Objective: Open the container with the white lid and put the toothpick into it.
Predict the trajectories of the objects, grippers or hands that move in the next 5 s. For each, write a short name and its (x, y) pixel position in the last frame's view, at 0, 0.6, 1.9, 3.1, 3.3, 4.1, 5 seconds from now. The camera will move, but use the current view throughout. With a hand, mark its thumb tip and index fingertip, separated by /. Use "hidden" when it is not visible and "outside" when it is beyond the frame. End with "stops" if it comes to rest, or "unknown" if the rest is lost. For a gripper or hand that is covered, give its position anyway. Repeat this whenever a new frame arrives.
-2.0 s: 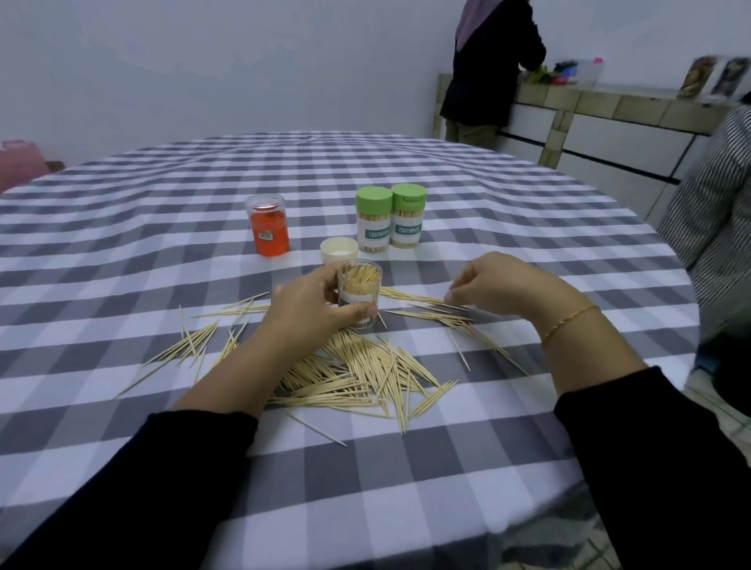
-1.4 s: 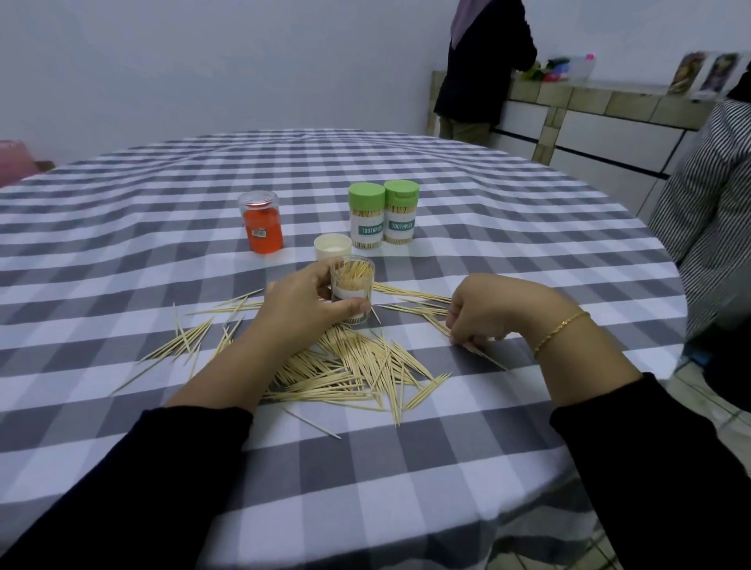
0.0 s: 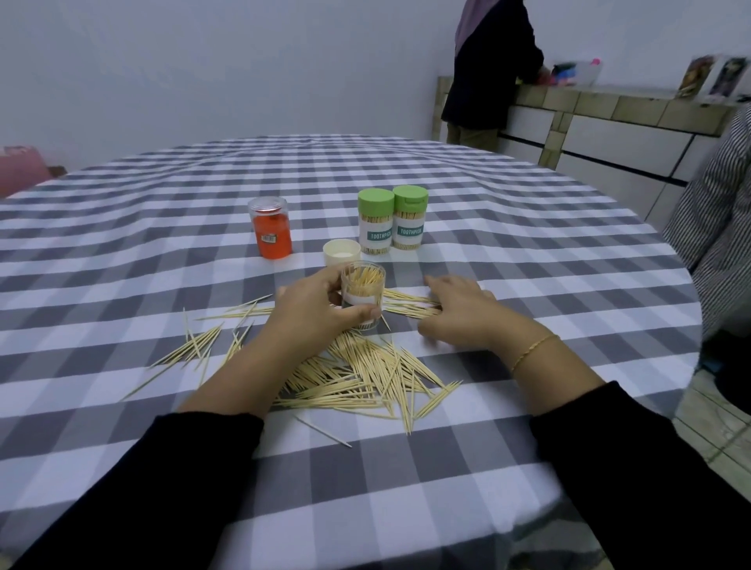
small bunch of toothpicks: (417, 307) (409, 303) (410, 301) (375, 227) (373, 249) (364, 273) hidden
right hand: (419, 322)/(421, 275) (427, 309)/(424, 291) (433, 300)/(425, 299) (374, 228)/(359, 232) (374, 246)/(361, 252) (373, 241)/(357, 246) (397, 247)/(386, 249)

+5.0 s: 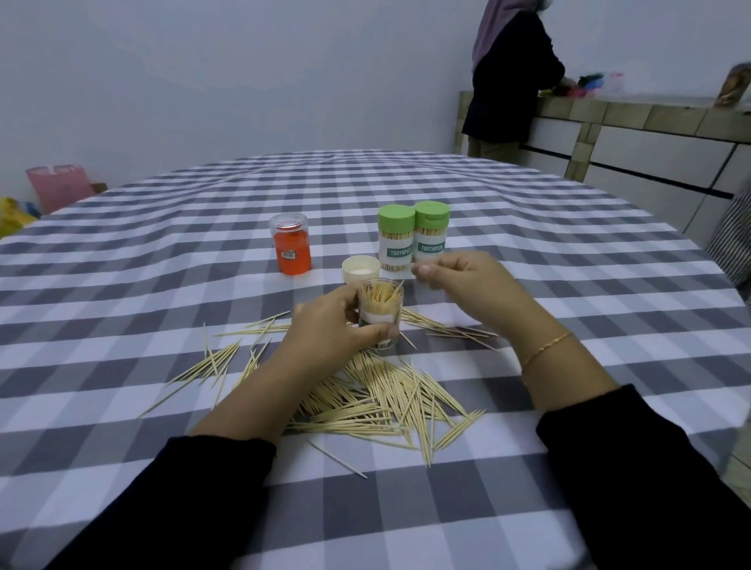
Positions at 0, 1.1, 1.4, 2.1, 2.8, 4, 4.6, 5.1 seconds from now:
small bunch of toothpicks: (451, 329) (410, 318) (401, 319) (414, 298) (428, 275) (382, 293) (381, 298) hidden
right hand: (418, 266)/(407, 268) (406, 319)/(403, 286) (398, 323)/(395, 290) (403, 314)/(406, 306) (425, 269)/(411, 272) (386, 265)/(393, 222) (382, 268)/(366, 266) (399, 258)/(378, 272)

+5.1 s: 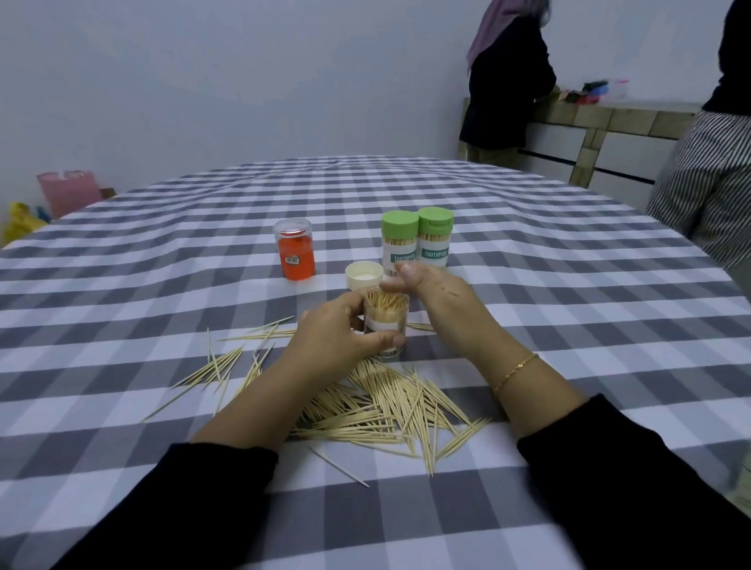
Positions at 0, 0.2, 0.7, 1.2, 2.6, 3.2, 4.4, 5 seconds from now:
clear open toothpick container: (385, 324) (385, 325) (386, 322) (396, 311) (413, 312) (408, 312) (392, 315) (393, 311)
small bunch of toothpicks: hidden hidden (337, 332) hidden (380, 349) (354, 320) (365, 250) (394, 288)
left hand: (405, 337)/(391, 296) (405, 336)/(390, 290) (320, 318)/(317, 275) (368, 337)/(364, 321) (374, 336)/(375, 338) (353, 311)/(358, 306) (372, 249)/(390, 251) (397, 284)/(392, 273)
right hand: (402, 264)/(381, 278) (401, 265)/(380, 289) (367, 326)/(377, 264) (376, 307)/(390, 252) (394, 305)/(406, 252) (387, 303)/(404, 256) (372, 314)/(385, 258) (374, 318)/(401, 234)

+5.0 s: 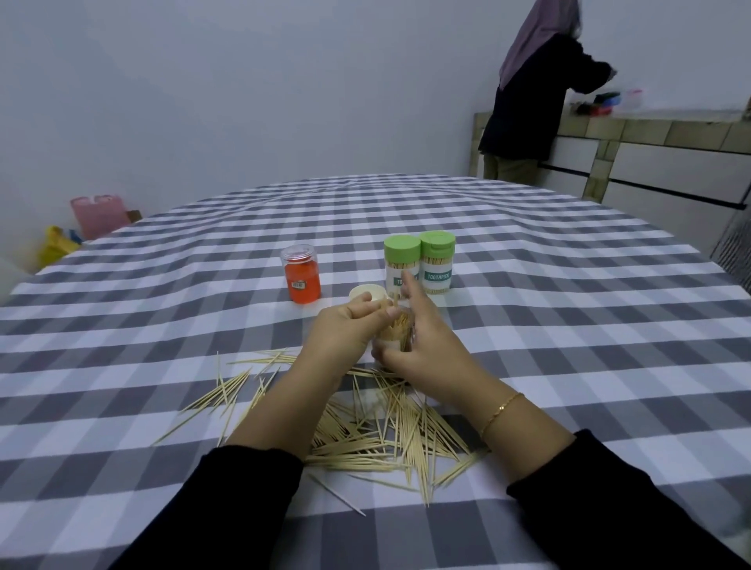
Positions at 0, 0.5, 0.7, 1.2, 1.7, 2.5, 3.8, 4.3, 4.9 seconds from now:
clear open toothpick container: (393, 336) (391, 342) (389, 342) (383, 344) (369, 350) (379, 345) (392, 335) (402, 333) (395, 333)
small bunch of toothpicks: hidden hidden hidden (317, 413) (315, 417) hidden (333, 294) (339, 311) (339, 280)
left hand: (397, 310)/(393, 298) (385, 313)/(393, 301) (365, 310)/(371, 293) (320, 360)/(359, 343) (305, 439)/(348, 362) (328, 376)/(372, 350) (336, 295)/(347, 284) (322, 318)/(340, 285) (347, 283)/(349, 268)
right hand: (374, 344)/(400, 261) (379, 338)/(380, 278) (377, 341)/(368, 295) (367, 347)/(381, 278) (353, 361)/(370, 286) (363, 350)/(384, 278) (376, 334)/(400, 268) (383, 328)/(411, 266) (377, 334)/(401, 268)

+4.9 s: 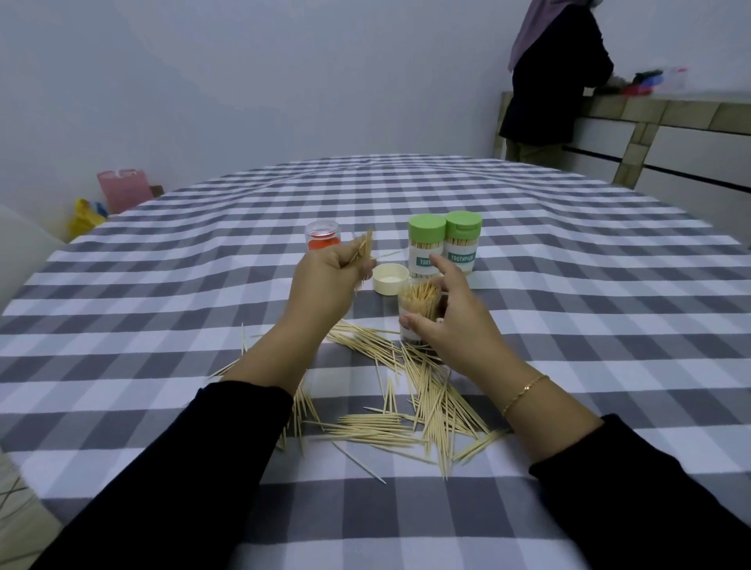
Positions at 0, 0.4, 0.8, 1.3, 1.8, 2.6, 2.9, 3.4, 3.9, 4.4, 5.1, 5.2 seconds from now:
small bunch of toothpicks: (364, 256) (397, 246) (410, 259) (429, 274) (417, 283) (409, 283) (403, 286) (414, 278) (395, 274) hidden hidden hidden
left hand: (372, 259)/(374, 244) (405, 251)/(409, 231) (421, 261)/(430, 250) (432, 280)/(439, 260) (434, 272)/(439, 279) (429, 267)/(436, 288) (416, 281)/(427, 303) (418, 270)/(425, 269) (403, 261)/(405, 251) (414, 269)/(410, 241) (440, 315)/(424, 267) (434, 313)/(421, 253)
right hand: (401, 312)/(427, 247) (403, 309)/(424, 251) (418, 283)/(437, 239) (435, 265)/(432, 242) (436, 270)/(429, 258) (424, 283)/(416, 246) (421, 286)/(403, 271) (425, 284)/(421, 280) (433, 284)/(426, 244) (430, 286)/(415, 278) (467, 314)/(449, 312) (459, 324)/(445, 322)

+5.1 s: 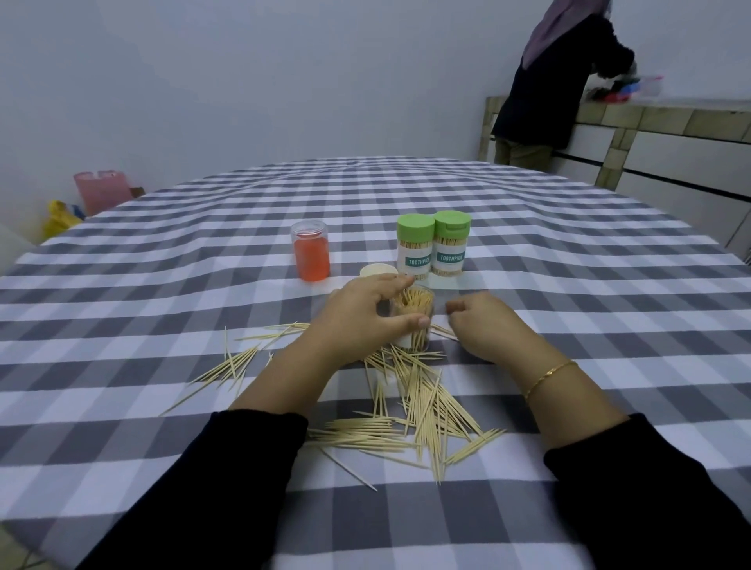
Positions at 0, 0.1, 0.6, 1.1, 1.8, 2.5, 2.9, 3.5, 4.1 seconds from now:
clear open toothpick container: (412, 320) (408, 317) (388, 302) (386, 303) (384, 302) (383, 302) (385, 303) (397, 309) (410, 319)
small bunch of toothpicks: hidden (414, 361) (414, 366) (417, 360) (418, 341) (409, 339) (412, 339) (471, 266) (427, 278)
left hand: (430, 315)/(413, 267) (424, 314)/(409, 253) (405, 293)/(377, 240) (403, 295)/(373, 235) (405, 296)/(361, 225) (404, 297)/(354, 227) (403, 298)/(359, 237) (415, 309)/(376, 241) (427, 319)/(393, 243)
right hand: (456, 315)/(439, 313) (448, 325)/(434, 323) (390, 352)/(417, 354) (396, 352)/(435, 364) (437, 346)/(426, 326) (420, 337)/(417, 329) (422, 326)/(417, 320) (464, 262)/(458, 258) (417, 271)/(411, 257)

